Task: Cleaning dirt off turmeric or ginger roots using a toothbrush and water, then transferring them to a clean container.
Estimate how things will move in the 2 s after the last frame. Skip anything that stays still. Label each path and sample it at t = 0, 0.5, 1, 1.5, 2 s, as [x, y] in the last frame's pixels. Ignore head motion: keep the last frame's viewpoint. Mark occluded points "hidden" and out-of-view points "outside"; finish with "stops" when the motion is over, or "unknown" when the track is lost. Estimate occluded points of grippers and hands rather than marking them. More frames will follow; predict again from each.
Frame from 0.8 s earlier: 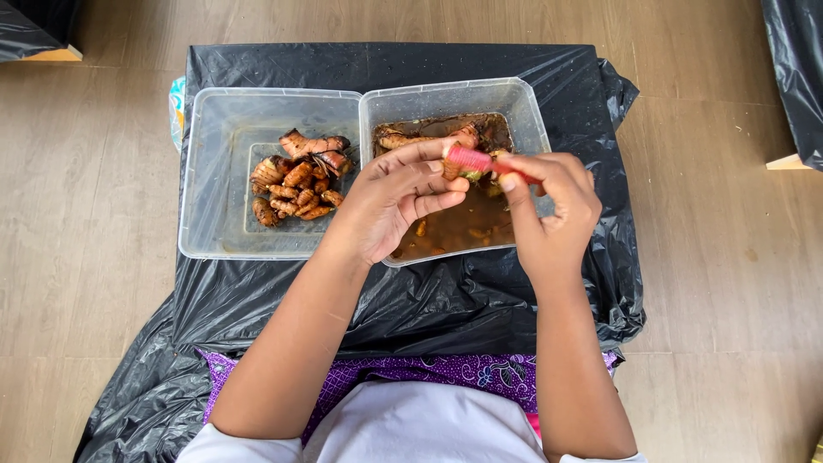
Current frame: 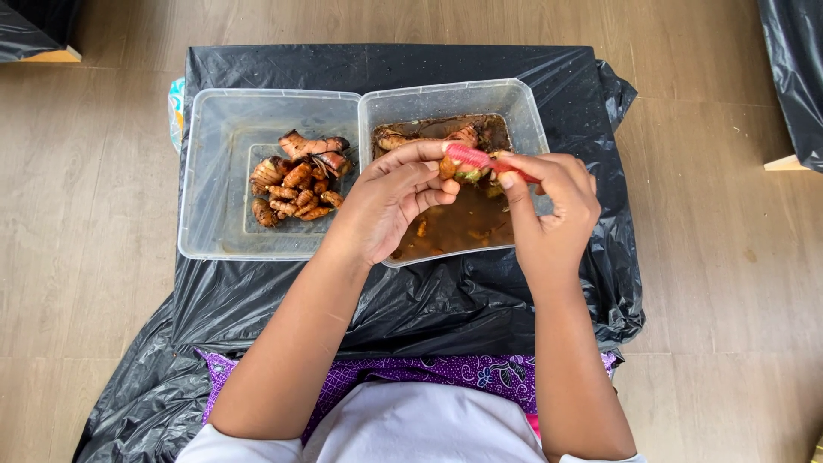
red toothbrush: [492, 165] [490, 171] [481, 179] stops
small turmeric root piece: [447, 168] [449, 168] [454, 153] stops

